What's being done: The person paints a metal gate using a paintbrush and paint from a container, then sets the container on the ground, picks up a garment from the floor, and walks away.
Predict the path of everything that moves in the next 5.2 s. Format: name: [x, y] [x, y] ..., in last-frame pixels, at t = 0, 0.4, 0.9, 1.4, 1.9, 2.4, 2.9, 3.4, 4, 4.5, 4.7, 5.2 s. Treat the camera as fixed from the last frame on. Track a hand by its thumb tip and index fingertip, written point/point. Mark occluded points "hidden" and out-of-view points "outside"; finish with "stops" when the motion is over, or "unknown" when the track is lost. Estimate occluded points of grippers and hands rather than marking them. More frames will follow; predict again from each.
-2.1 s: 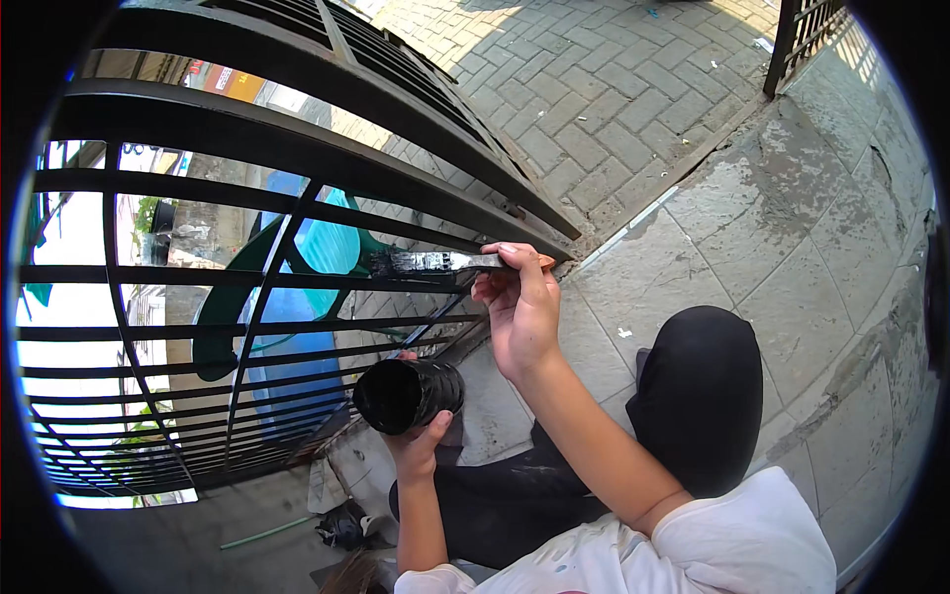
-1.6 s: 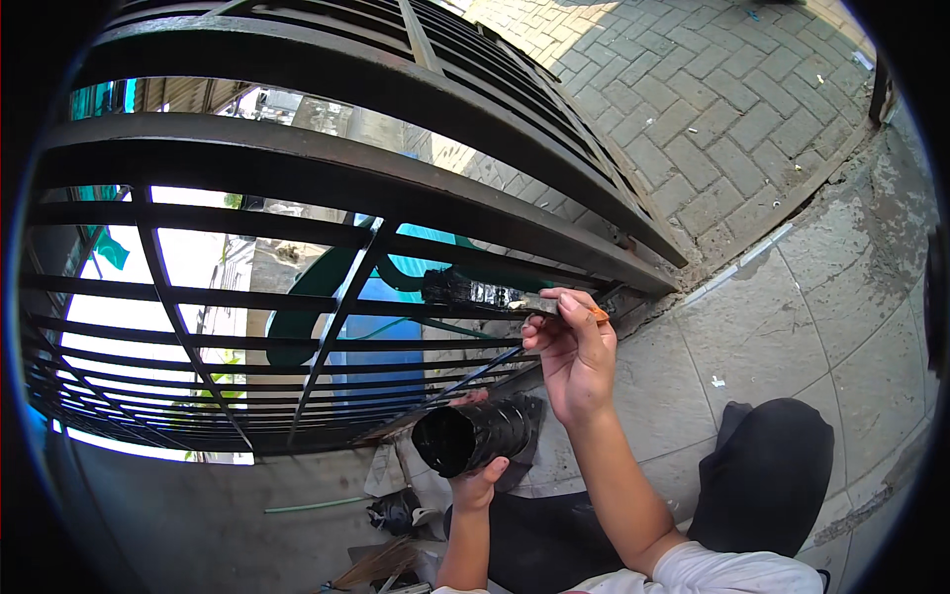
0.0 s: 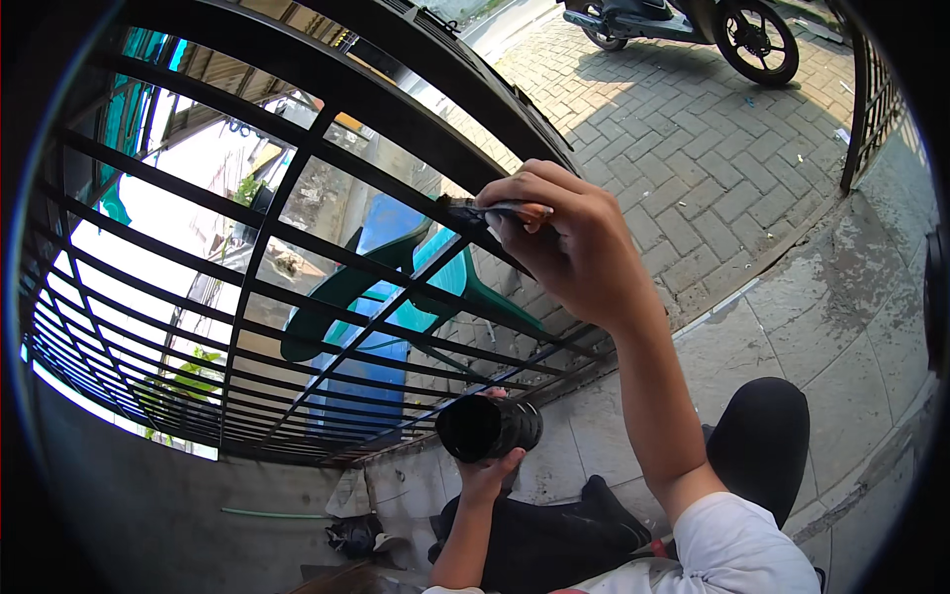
paintbrush with orange-tipped handle: [490, 211] [493, 205] [435, 182] [455, 148] [437, 149] [408, 131] [475, 200] [470, 201] [480, 210] [483, 176] [486, 186] [488, 219]
right hand: [502, 234]/[494, 206] [498, 229]/[483, 203] [472, 214]/[438, 191] [465, 175]/[455, 144] [450, 181]/[434, 151] [419, 160]/[401, 130] [492, 217]/[476, 193] [487, 216]/[473, 196] [487, 213]/[492, 205] [477, 185]/[496, 192] [479, 190]/[497, 197] [499, 210]/[501, 210]

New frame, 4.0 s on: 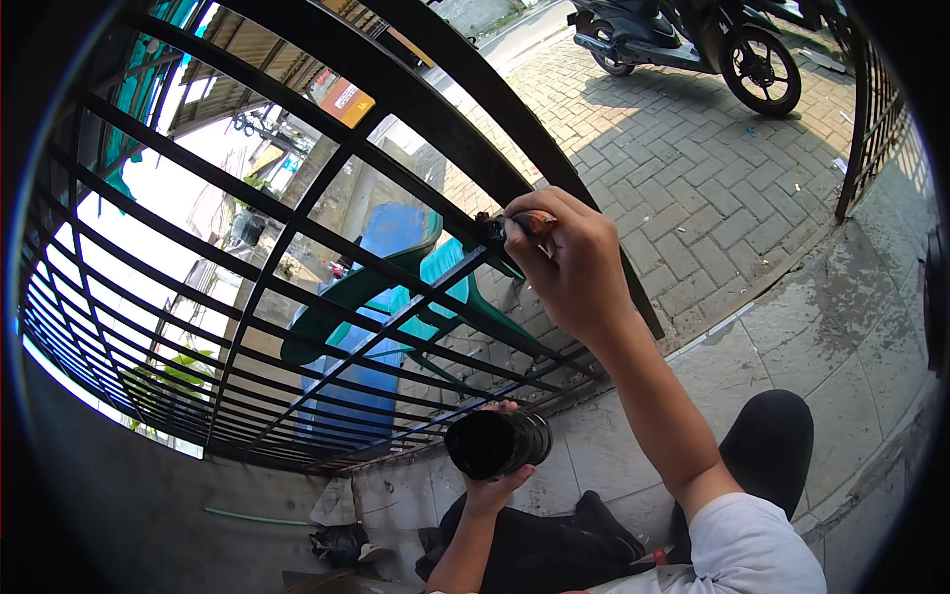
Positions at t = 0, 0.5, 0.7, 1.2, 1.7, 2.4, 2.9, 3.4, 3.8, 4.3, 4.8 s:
paintbrush with orange-tipped handle: [514, 224] [519, 192] [520, 202] [522, 233] [565, 412] [475, 487] [476, 467] [614, 288] [588, 273] [574, 292] [566, 284]
black plastic paint container: [497, 444] [495, 445] [496, 447] [497, 440] [500, 437] [470, 454] [481, 454] [490, 435] [477, 437] [486, 443] [489, 444]
left hand: [538, 470]/[494, 409] [535, 472]/[491, 409] [533, 471]/[491, 409] [538, 469]/[494, 408] [539, 454]/[467, 406] [510, 463]/[431, 424] [516, 456]/[435, 430] [529, 456]/[489, 414] [512, 460]/[470, 412] [521, 465]/[474, 408] [524, 469]/[473, 409]
right hand: [520, 228]/[525, 220] [513, 200]/[529, 208] [513, 205]/[529, 213] [534, 226]/[534, 226] [615, 406]/[598, 373] [476, 493]/[450, 481] [489, 477]/[466, 463] [651, 292]/[640, 289] [618, 275]/[608, 272] [597, 296]/[589, 284] [581, 304]/[586, 278]

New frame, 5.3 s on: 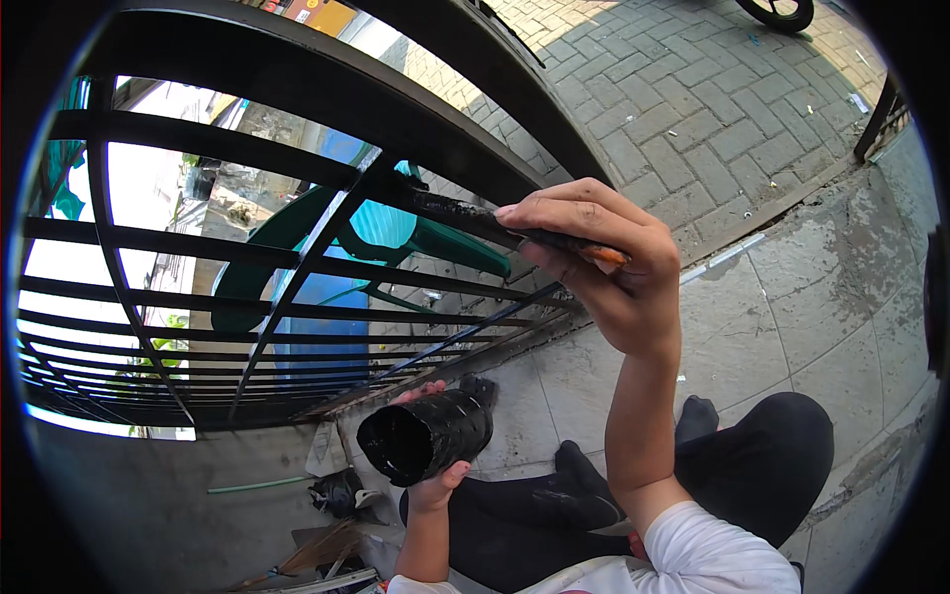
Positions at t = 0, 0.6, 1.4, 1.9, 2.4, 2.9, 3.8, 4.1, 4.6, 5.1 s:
paintbrush with orange-tipped handle: [505, 227] [529, 226] [536, 240] [558, 253] [570, 255] [592, 265] [580, 271] [594, 273] [606, 275] [615, 276]
right hand: [533, 250]/[521, 213] [539, 255]/[530, 217] [560, 261]/[553, 230] [576, 275]/[570, 245] [586, 273]/[576, 247] [598, 282]/[592, 257] [596, 294]/[591, 269] [604, 292]/[598, 269] [614, 291]/[608, 269] [618, 295]/[614, 273]

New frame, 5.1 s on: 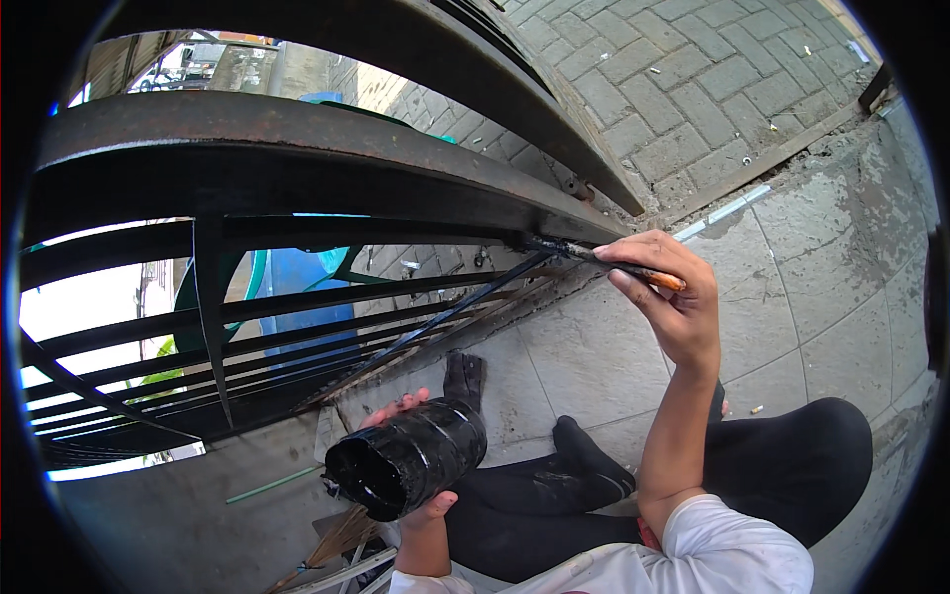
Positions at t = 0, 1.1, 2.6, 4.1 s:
paintbrush with orange-tipped handle: [598, 258] [576, 274] [593, 268] [590, 278]
black plastic paint container: [407, 457] [388, 458] [385, 464] [379, 460]
left hand: [453, 505]/[368, 411] [431, 502]/[347, 404] [422, 508]/[339, 410] [407, 506]/[334, 409]
right hand: [604, 281]/[597, 255] [582, 298]/[580, 277] [599, 287]/[592, 265] [592, 298]/[587, 278]

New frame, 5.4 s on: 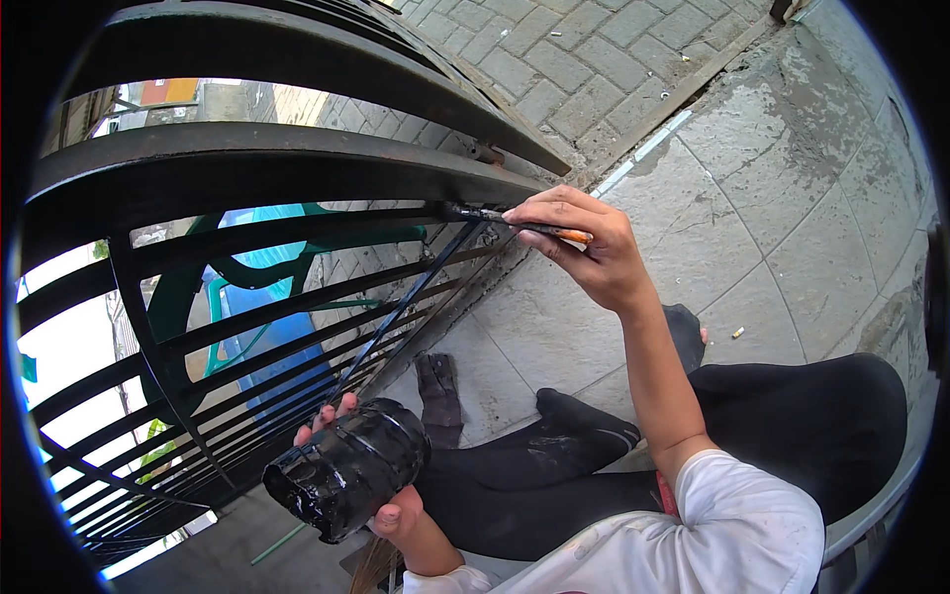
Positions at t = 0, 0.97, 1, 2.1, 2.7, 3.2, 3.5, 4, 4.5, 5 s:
paintbrush with orange-tipped handle: [511, 221] [527, 217] [515, 216] [512, 223] [524, 218] [520, 222] [506, 236] [506, 234] [529, 242] [543, 227]
right hand: [523, 240]/[511, 219] [529, 239]/[513, 220] [527, 240]/[511, 221] [528, 240]/[515, 220] [529, 236]/[519, 218] [532, 242]/[517, 222] [522, 254]/[504, 232] [519, 245]/[508, 227] [561, 242]/[547, 238] [557, 220]/[547, 219]

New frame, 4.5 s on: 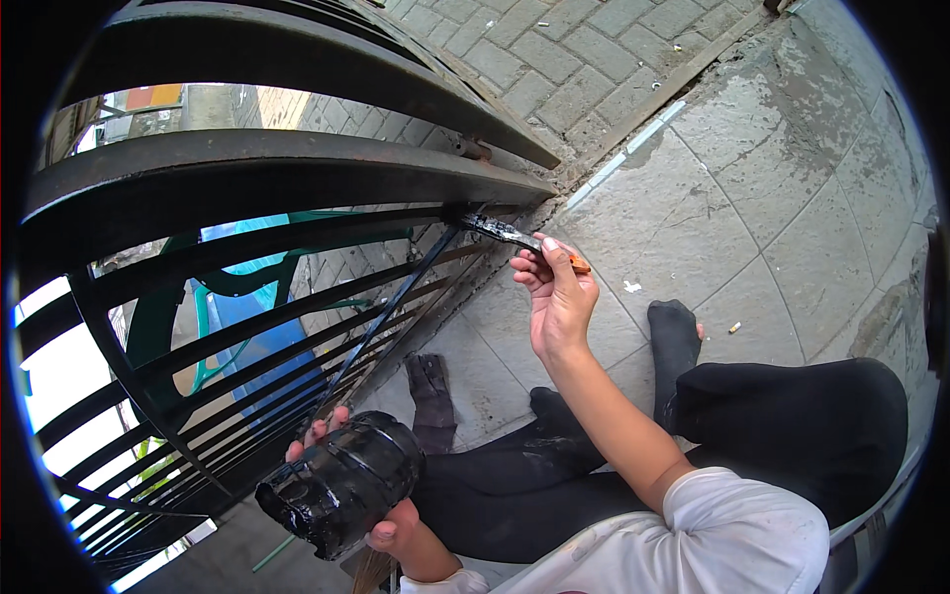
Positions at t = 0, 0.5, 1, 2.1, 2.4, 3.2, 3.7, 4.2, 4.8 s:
paintbrush with orange-tipped handle: [521, 241] [535, 225] [497, 239] [516, 219] [504, 223] [515, 238] [499, 213] [437, 220] [464, 144]
black plastic paint container: [340, 483] [341, 482] [341, 480] [343, 476] [343, 473] [343, 476] [326, 529] [296, 541] [256, 524]
left hand: [380, 525]/[288, 440] [381, 524]/[288, 442] [380, 525]/[286, 438] [384, 520]/[288, 435] [384, 518]/[289, 432] [382, 518]/[286, 436] [389, 561]/[264, 488] [362, 558]/[295, 526] [330, 561]/[232, 501]
right hand: [555, 241]/[540, 236] [550, 218]/[539, 217] [508, 253]/[496, 232] [520, 244]/[513, 225] [515, 239]/[510, 223] [529, 264]/[518, 240] [528, 226]/[513, 205] [476, 236]/[456, 220] [491, 113]/[492, 122]

